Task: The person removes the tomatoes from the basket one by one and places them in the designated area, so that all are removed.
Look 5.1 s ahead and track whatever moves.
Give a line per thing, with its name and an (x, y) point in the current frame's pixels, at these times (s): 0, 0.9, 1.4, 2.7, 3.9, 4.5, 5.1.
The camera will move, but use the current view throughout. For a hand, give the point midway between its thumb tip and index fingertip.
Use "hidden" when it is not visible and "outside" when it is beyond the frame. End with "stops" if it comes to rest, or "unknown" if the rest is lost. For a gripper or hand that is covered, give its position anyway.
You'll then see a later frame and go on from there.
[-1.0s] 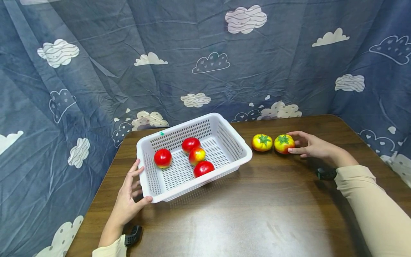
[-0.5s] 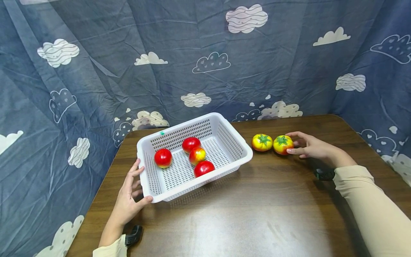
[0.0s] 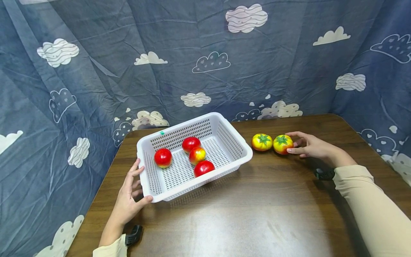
right hand: (291, 142) (294, 140) (295, 141) (292, 141) (276, 123) (251, 125) (233, 131)

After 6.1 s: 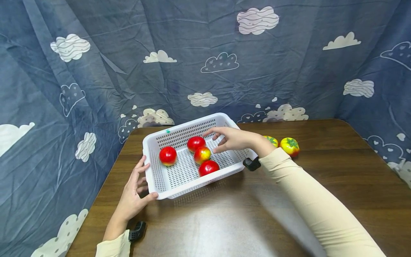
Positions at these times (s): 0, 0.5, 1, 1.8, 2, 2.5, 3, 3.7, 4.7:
right hand: (214, 144) (209, 150) (206, 152) (208, 155) stops

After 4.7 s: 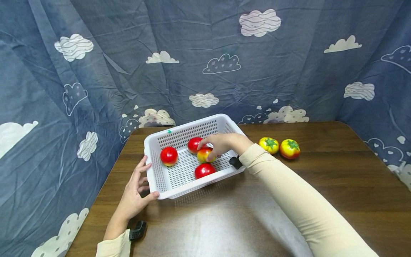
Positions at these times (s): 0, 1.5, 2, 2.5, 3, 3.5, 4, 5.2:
red and yellow tomato: (206, 155) (220, 142) (226, 139) (230, 138) (232, 137) (234, 135) (242, 132) (267, 126)
right hand: (209, 156) (225, 141) (233, 138) (236, 137) (238, 137) (241, 134) (250, 131) (274, 125)

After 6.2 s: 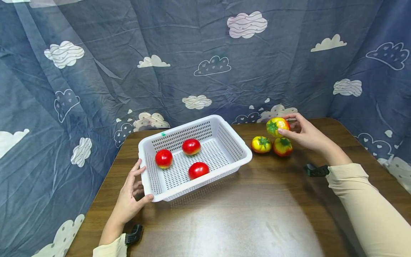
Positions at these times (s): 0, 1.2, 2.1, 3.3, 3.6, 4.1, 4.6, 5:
red and yellow tomato: (278, 128) (301, 132) (304, 144) (303, 148) stops
right hand: (286, 124) (309, 128) (312, 138) (314, 145) stops

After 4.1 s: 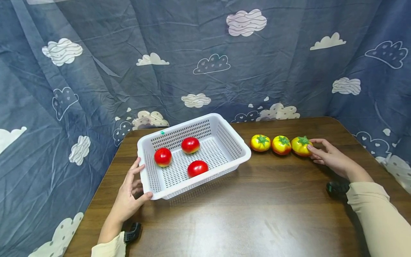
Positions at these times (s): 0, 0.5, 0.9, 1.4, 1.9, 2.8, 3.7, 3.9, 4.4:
right hand: (313, 145) (313, 144) (313, 145) (314, 145) (314, 144) (297, 124) (242, 135) (232, 141) (213, 150)

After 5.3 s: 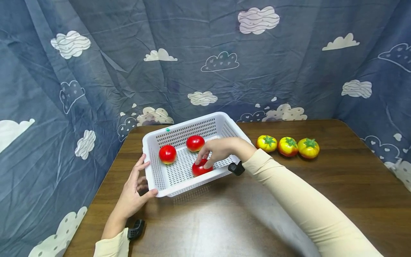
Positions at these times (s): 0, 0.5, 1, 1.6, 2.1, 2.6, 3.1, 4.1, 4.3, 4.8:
red and yellow tomato: (202, 168) (199, 166) (198, 165) (196, 163) (199, 165) (201, 162) (202, 159) (208, 151) (210, 149) (217, 145)
right hand: (207, 166) (205, 165) (203, 165) (201, 162) (204, 163) (203, 160) (205, 158) (212, 149) (214, 147) (222, 143)

